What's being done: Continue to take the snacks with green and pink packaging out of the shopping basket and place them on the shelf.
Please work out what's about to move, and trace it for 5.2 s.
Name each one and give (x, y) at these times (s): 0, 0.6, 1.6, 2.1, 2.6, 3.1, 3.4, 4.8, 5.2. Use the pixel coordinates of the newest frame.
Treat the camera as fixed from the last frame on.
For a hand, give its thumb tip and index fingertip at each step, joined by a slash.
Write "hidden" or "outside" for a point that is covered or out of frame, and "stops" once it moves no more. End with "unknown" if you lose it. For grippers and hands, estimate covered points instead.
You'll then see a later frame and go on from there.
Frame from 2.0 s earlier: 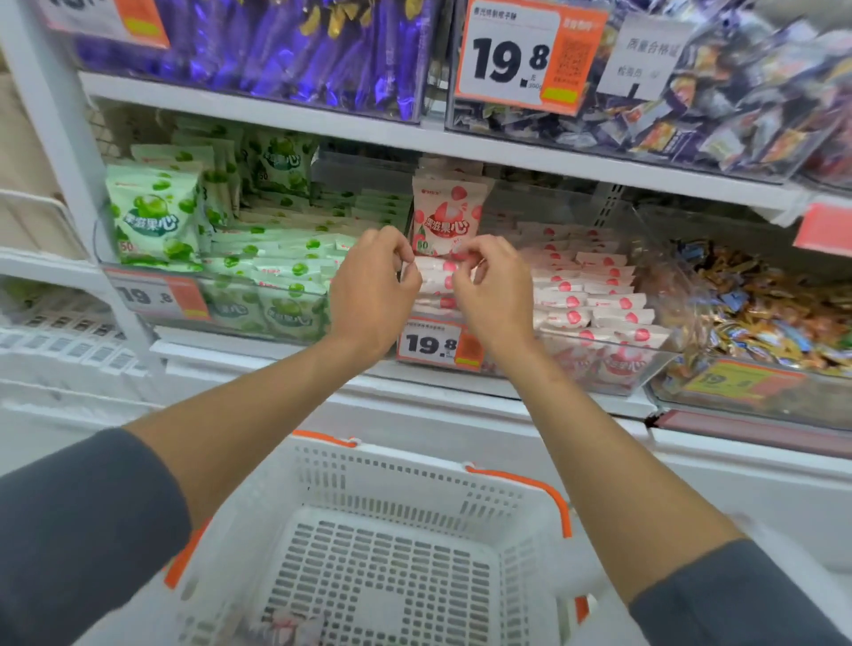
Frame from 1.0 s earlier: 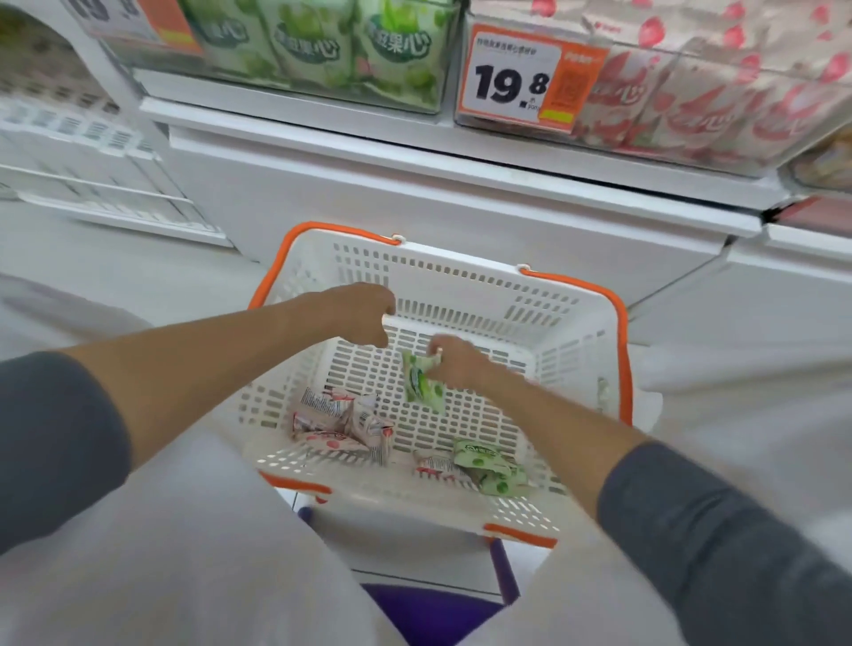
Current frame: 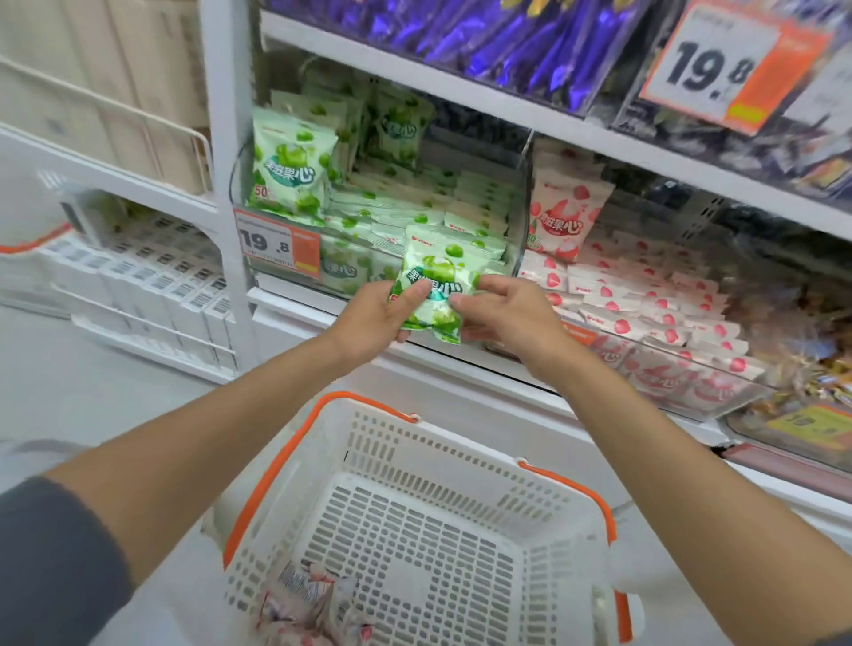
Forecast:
green candy packet: (437, 282) (407, 125) (395, 139) (395, 139) (395, 139) (395, 139) (395, 139) hidden hidden
green candy packet: hidden hidden hidden outside (456, 624) (457, 386) (432, 301) (385, 141) (387, 147)
left hand: (429, 278)/(410, 319) (268, 145)/(275, 166) (381, 300)/(379, 321) (413, 483)/(406, 496) (413, 496)/(405, 507) (455, 384)/(465, 377) (422, 267)/(420, 287) (304, 164)/(311, 176) (362, 205)/(361, 213)
right hand: (449, 297)/(457, 287) (413, 136)/(437, 126) (422, 308)/(408, 296) outside (472, 629)/(465, 616) (474, 374)/(466, 381) (437, 311)/(454, 318) (406, 154)/(411, 165) (424, 206)/(410, 198)

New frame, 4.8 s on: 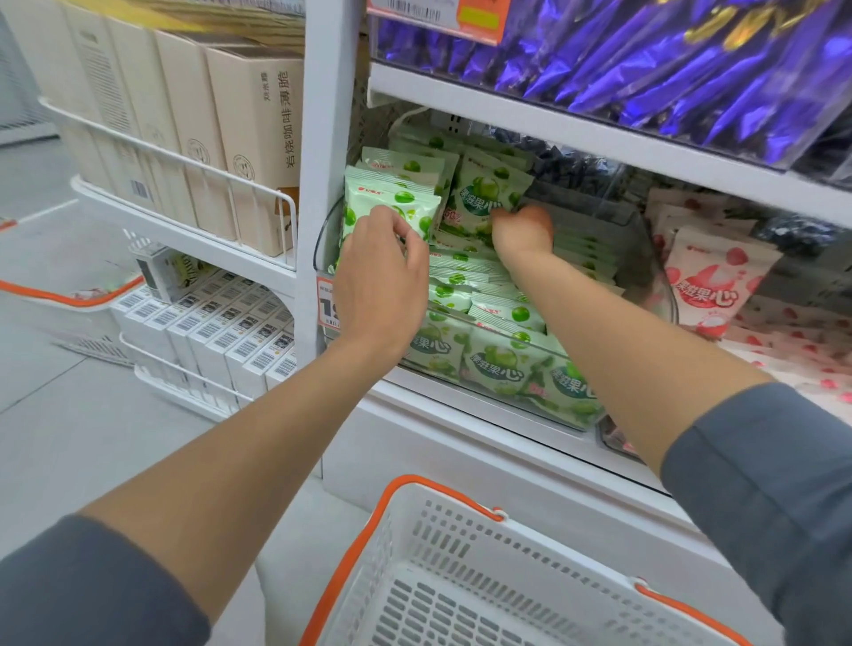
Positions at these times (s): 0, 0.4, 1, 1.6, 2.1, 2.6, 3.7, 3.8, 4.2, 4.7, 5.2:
green candy packet: outside outside outside (570, 603) (622, 515) (599, 451) (495, 194) (483, 197) (485, 197) (474, 209) (477, 208)
left hand: (402, 228)/(407, 240) (472, 277)/(469, 285) outside outside/(585, 609) (647, 458)/(601, 479) (596, 399)/(590, 438) (407, 207)/(404, 233) (403, 210)/(399, 235) (413, 227)/(412, 258) (429, 233)/(424, 267) (448, 277)/(453, 294)
right hand: (500, 209)/(503, 219) (542, 274)/(525, 265) outside (604, 609)/(579, 625) (657, 458)/(654, 502) (643, 405)/(616, 427) (494, 197)/(520, 196) (483, 204)/(502, 200) (491, 207)/(515, 192) (490, 222)/(501, 213) (518, 248)/(514, 222)

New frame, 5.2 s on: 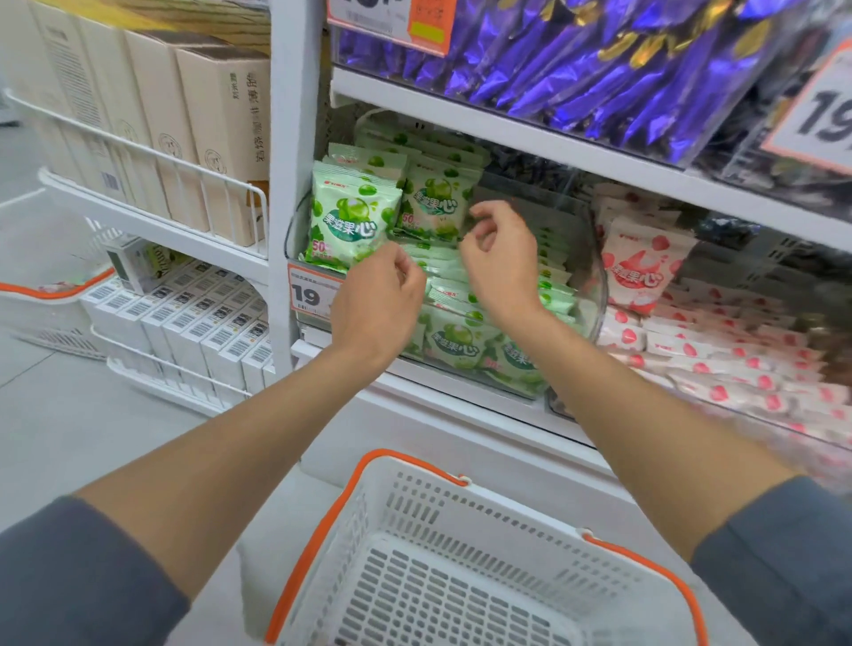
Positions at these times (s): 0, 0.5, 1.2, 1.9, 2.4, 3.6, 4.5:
pink candy packet: outside outside (545, 640) (633, 446) (651, 359) (748, 286) (653, 282)
left hand: (408, 263)/(413, 279) (473, 556)/(464, 562) (503, 600)/(533, 542) (570, 378)/(557, 430) (589, 330)/(588, 356) (603, 322)/(570, 324) (579, 355)/(584, 342)
right hand: (473, 237)/(469, 214) (535, 636)/(522, 626) (518, 600)/(519, 636) (602, 444)/(606, 451) (650, 366)/(637, 359) (733, 315)/(736, 293) (659, 299)/(669, 274)

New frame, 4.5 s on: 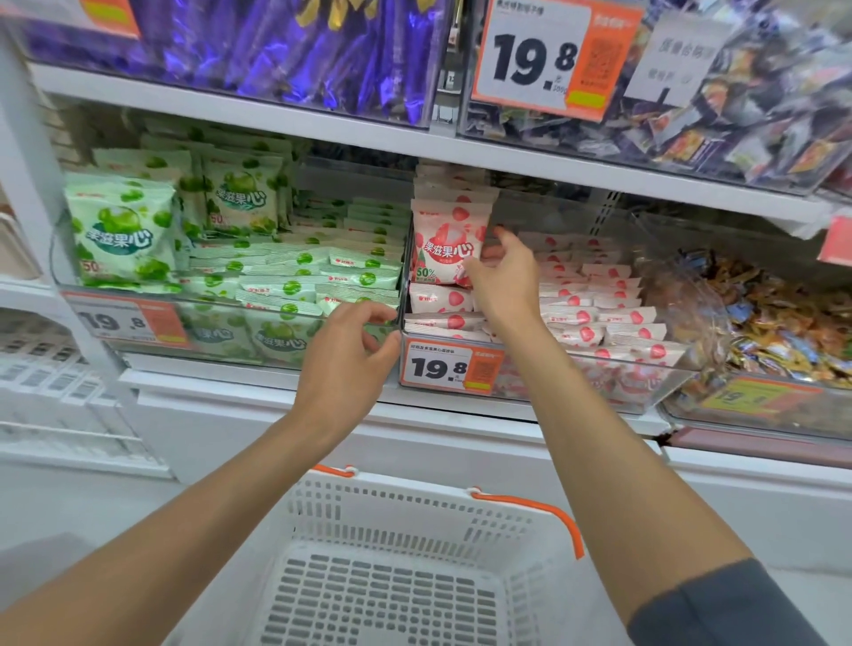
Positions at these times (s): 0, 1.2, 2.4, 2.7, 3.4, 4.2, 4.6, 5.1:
pink candy packet: hidden outside (430, 486) (422, 410) (452, 247) (444, 271) stops
left hand: (393, 328)/(396, 314) outside (430, 496)/(435, 494) (423, 423)/(430, 420) (401, 310)/(395, 297) (397, 321)/(398, 305) (388, 335)/(387, 329) outside
right hand: (472, 259)/(480, 232) (438, 614)/(428, 616) (431, 398)/(467, 440) (460, 341)/(461, 368) (474, 253)/(465, 269) (477, 266)/(476, 270) (467, 298)/(474, 304) (399, 588)/(404, 597)

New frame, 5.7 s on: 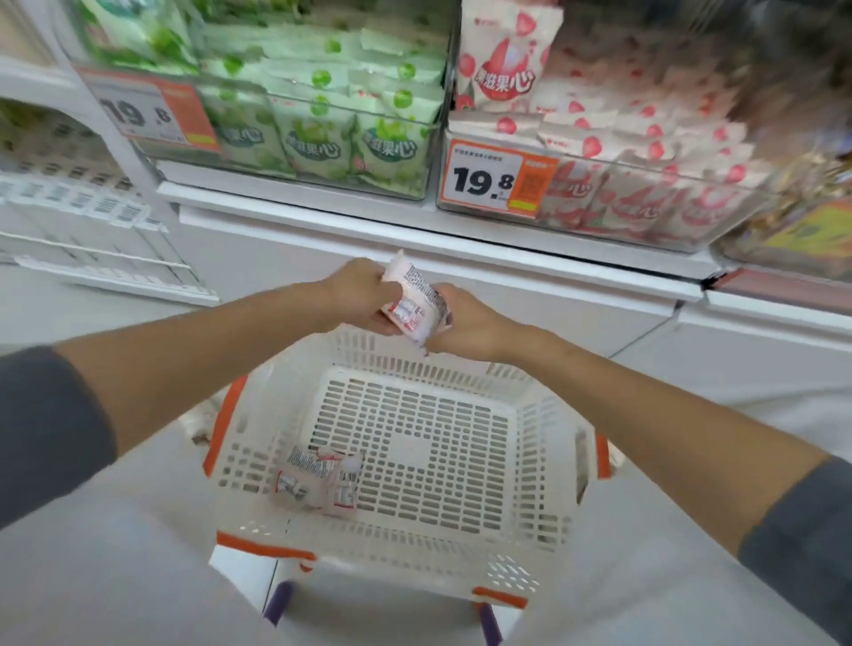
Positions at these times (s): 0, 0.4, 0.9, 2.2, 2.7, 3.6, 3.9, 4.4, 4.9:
pink candy packet: (506, 59) (506, 59) hidden (479, 64) hidden hidden hidden hidden hidden
pink candy packet: (413, 301) (451, 141) (524, 2) (547, 34) (504, 53) (500, 62) (505, 71) stops
pink candy packet: (305, 477) (305, 477) (305, 477) (305, 477) (305, 477) (305, 477) (305, 477) (305, 477) (375, 375)
left hand: (395, 297)/(406, 308) (435, 122)/(437, 177) (492, 58)/(456, 117) (477, 12)/(479, 21) outside (486, 32)/outside (449, 78)/(437, 73) (287, 443)/(297, 421) (358, 376)/(363, 376)
right hand: (416, 348)/(420, 299) (444, 197)/(434, 187) (504, 79)/(500, 78) (553, 45)/(560, 26) (516, 56)/(571, 32) (522, 71)/(579, 25) (496, 126)/(496, 90) (394, 427)/(390, 436) (393, 433)/(384, 375)

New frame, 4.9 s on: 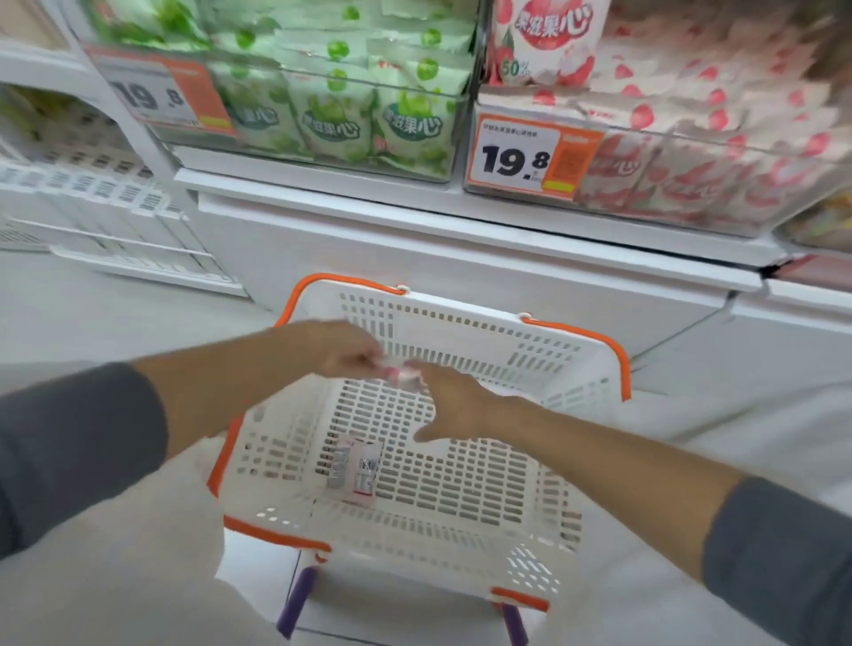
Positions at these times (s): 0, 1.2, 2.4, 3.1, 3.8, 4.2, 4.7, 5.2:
pink candy packet: (397, 374) outside (551, 25) (551, 25) (551, 25) (551, 25) (551, 25) (548, 16)
pink candy packet: (354, 470) (354, 470) (354, 470) (363, 466) (548, 260) (627, 180) (627, 151) (794, 72)
left hand: (380, 369)/(385, 369) outside/(510, 28) (418, 193)/(419, 182) (347, 476)/(327, 438) (467, 186)/(492, 255) (516, 167)/(513, 209) (516, 133)/(501, 197) outside/(506, 89)
right hand: (415, 428)/(407, 368) outside/(593, 36) (465, 225)/(460, 225) (440, 428)/(439, 443) (522, 202)/(532, 220) (582, 153)/(556, 203) (593, 132)/(559, 206) (642, 92)/(630, 131)

